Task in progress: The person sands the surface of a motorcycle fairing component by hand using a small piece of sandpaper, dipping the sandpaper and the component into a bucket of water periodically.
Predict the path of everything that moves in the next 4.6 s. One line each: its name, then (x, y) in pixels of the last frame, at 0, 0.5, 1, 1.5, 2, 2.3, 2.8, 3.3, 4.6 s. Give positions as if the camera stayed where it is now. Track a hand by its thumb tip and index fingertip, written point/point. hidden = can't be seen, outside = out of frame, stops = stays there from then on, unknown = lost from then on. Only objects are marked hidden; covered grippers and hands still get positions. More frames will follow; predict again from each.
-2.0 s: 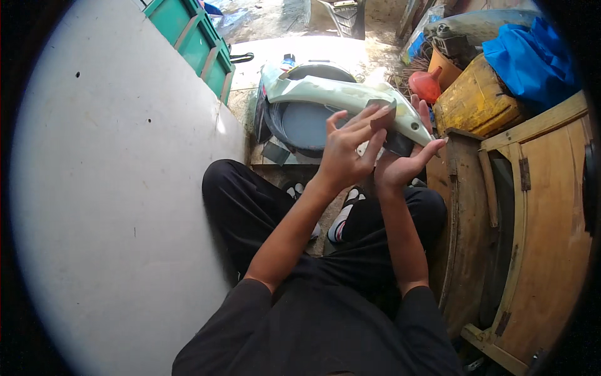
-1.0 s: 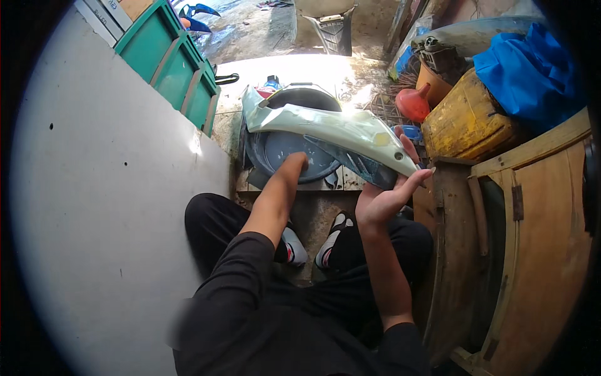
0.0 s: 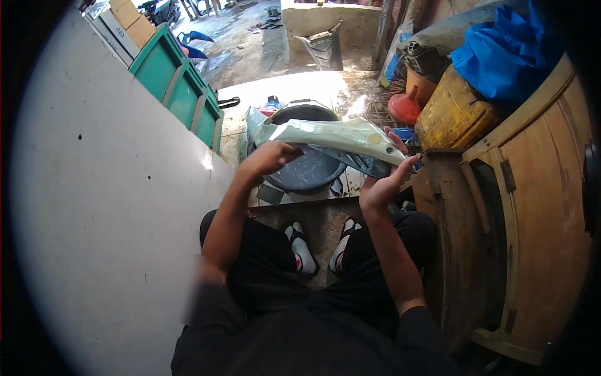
pale green motorcycle fairing panel: (335, 134) (333, 130) (328, 136) (325, 138) (322, 136) (347, 137) (337, 139) (330, 135) (325, 135)
small piece of sandpaper: (295, 153) (354, 143) (362, 160) (362, 157) (354, 154) (332, 139) (312, 131) (290, 124) (286, 138)
left hand: (287, 159)/(299, 153) (343, 154)/(357, 141) (357, 191)/(369, 165) (359, 177)/(364, 155) (354, 174)/(355, 154) (336, 153)/(340, 140) (316, 139)/(314, 127) (297, 134)/(298, 126) (302, 153)/(301, 152)
right hand: (421, 159)/(392, 132) (421, 160)/(394, 134) (420, 165)/(394, 138) (422, 170)/(396, 141) (427, 169)/(399, 141) (430, 167)/(402, 138) (436, 165)/(409, 139) stops

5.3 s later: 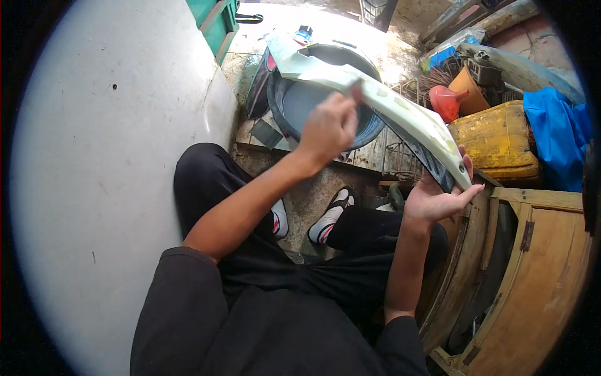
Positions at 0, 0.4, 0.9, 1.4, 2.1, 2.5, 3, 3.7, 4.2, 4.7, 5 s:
pale green motorcycle fairing panel: (377, 98) (379, 97) (375, 94) (378, 97) (380, 100) (376, 96) (375, 95) (387, 109) (374, 95) (378, 98) (381, 100)
small piece of sandpaper: (354, 89) (347, 88) (303, 71) (361, 93) (356, 90) (343, 79) (350, 74) (376, 94) (341, 68) (353, 77) (363, 84)
left hand: (347, 107)/(344, 109) (339, 104)/(337, 103) (319, 88)/(317, 92) (350, 110)/(348, 108) (347, 114)/(352, 92) (341, 109)/(346, 83) (340, 99)/(356, 68) (353, 107)/(375, 84) (338, 93)/(356, 71) (339, 98)/(357, 81) (342, 98)/(366, 77)

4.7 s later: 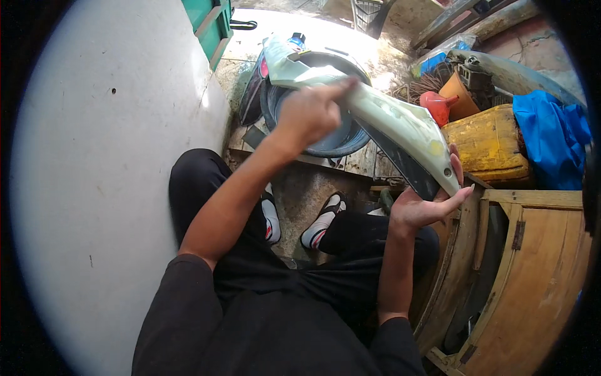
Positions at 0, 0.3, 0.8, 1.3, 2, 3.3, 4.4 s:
small piece of sandpaper: (346, 86) (355, 93) (345, 87) (333, 75) (322, 72) (319, 62) (334, 73)
left hand: (332, 106)/(349, 90) (334, 107)/(357, 85) (326, 105)/(347, 88) (325, 98)/(344, 78) (322, 95)/(339, 82) (313, 88)/(330, 71) (318, 95)/(344, 77)
right hand: (472, 194)/(455, 153) (471, 194)/(456, 153) (471, 194)/(455, 153) (470, 193)/(454, 154) (469, 193)/(453, 155) (456, 194)/(440, 157) (449, 200)/(432, 161)

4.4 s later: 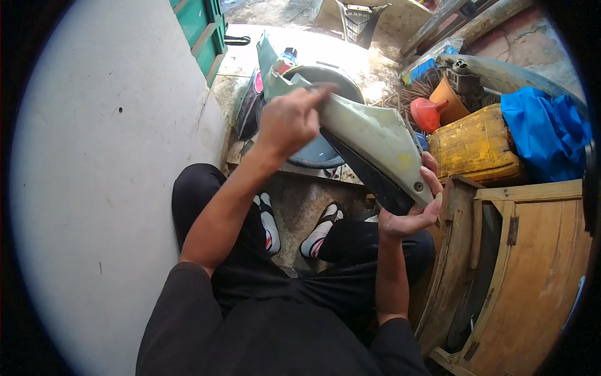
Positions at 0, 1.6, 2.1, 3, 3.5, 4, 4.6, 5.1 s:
pale green motorcycle fairing panel: (349, 120) (354, 131) (342, 128) (355, 126) (363, 128) (374, 133) (368, 128) (356, 110)
small piece of sandpaper: (324, 88) (336, 107) (305, 90) (338, 110) (352, 119) (364, 108) (356, 100) (387, 125)
left hand: (310, 110)/(334, 91) (332, 114)/(336, 110) (312, 97)/(311, 97) (343, 119)/(329, 136) (350, 127)/(344, 128) (372, 119)/(363, 127) (366, 114)/(362, 113) (384, 127)/(371, 133)
right hand: (438, 202)/(419, 167) (425, 208)/(408, 175) (425, 218)/(408, 187) (433, 199)/(417, 171) (433, 196)/(417, 167) (421, 192)/(407, 165) stops

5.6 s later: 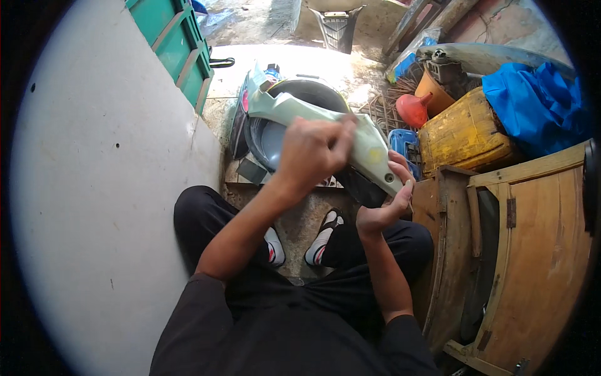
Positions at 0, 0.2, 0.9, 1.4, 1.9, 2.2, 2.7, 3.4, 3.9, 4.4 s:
pale green motorcycle fairing panel: (331, 117) (349, 133) (350, 136) (330, 117) (332, 120) (331, 118) (353, 136) (328, 116) stops
small piece of sandpaper: (347, 119) (334, 109) (336, 112) (352, 120) (364, 132) (356, 125) (339, 111) (344, 118) (352, 120) (345, 120)
left hand: (350, 128)/(347, 131) (351, 121)/(342, 134) (348, 120)/(342, 129) (357, 128)/(350, 144) (362, 136)/(355, 141) (359, 130)/(351, 142) (352, 126)/(346, 131) (352, 127)/(340, 142) (356, 130)/(345, 146) (351, 129)/(341, 145)

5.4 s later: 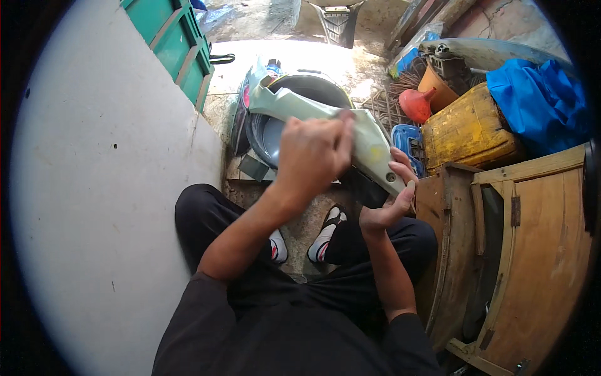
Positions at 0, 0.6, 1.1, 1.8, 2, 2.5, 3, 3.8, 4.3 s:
small piece of sandpaper: (345, 115) (351, 122) (379, 143) (350, 116) (383, 147) (370, 137) (359, 121) (364, 133) (356, 126)
left hand: (353, 129)/(340, 143) (370, 146)/(358, 155) (380, 160)/(369, 164) (370, 143)/(358, 149) (380, 160)/(370, 161) (373, 147)/(361, 151) (367, 142)/(356, 144) (365, 141)/(354, 140) (363, 145)/(355, 144)
right hand: (410, 187)/(391, 162) (418, 186)/(400, 143) (420, 189)/(401, 139) (422, 192)/(398, 137) (425, 192)/(399, 137) (419, 182)/(397, 136) (418, 167)/(391, 134) (417, 160)/(389, 136) (409, 154)/(389, 135)

